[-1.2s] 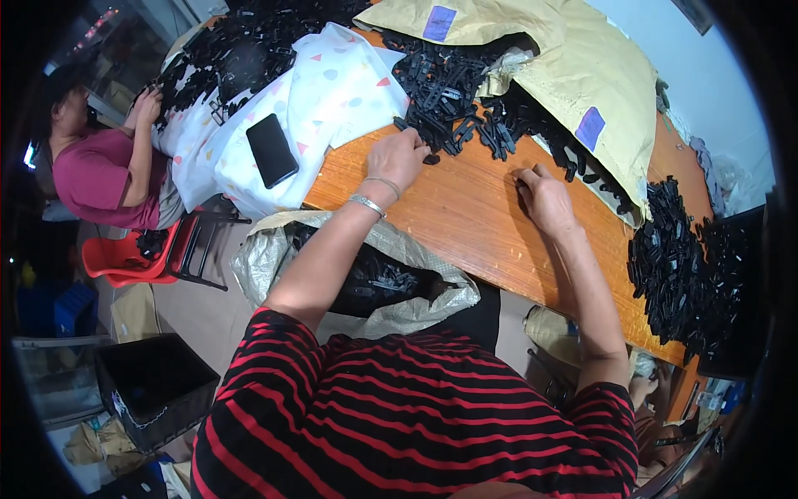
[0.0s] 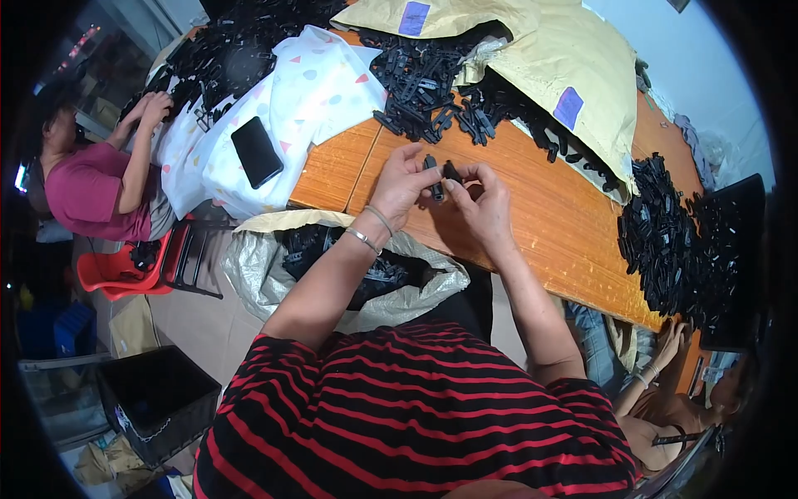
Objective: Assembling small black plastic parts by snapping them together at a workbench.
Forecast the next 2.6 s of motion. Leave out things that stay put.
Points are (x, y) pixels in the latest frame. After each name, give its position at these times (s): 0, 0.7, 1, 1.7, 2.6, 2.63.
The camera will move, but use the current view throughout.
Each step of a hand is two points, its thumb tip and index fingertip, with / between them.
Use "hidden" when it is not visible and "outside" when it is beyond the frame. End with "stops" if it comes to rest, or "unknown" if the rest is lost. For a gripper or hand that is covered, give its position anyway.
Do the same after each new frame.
small black plastic clip piece: (433, 176) (427, 161) (426, 161) (428, 172) hidden hidden
left hand: (441, 165)/(435, 160) (433, 171)/(436, 153) (433, 173)/(437, 151) (440, 186)/(443, 165) (466, 132)/(472, 126) (466, 133)/(471, 127)
right hand: (446, 181)/(457, 176) (451, 180)/(452, 165) (448, 180)/(448, 165) (430, 190)/(441, 173) (551, 160)/(548, 148) (546, 162)/(544, 150)

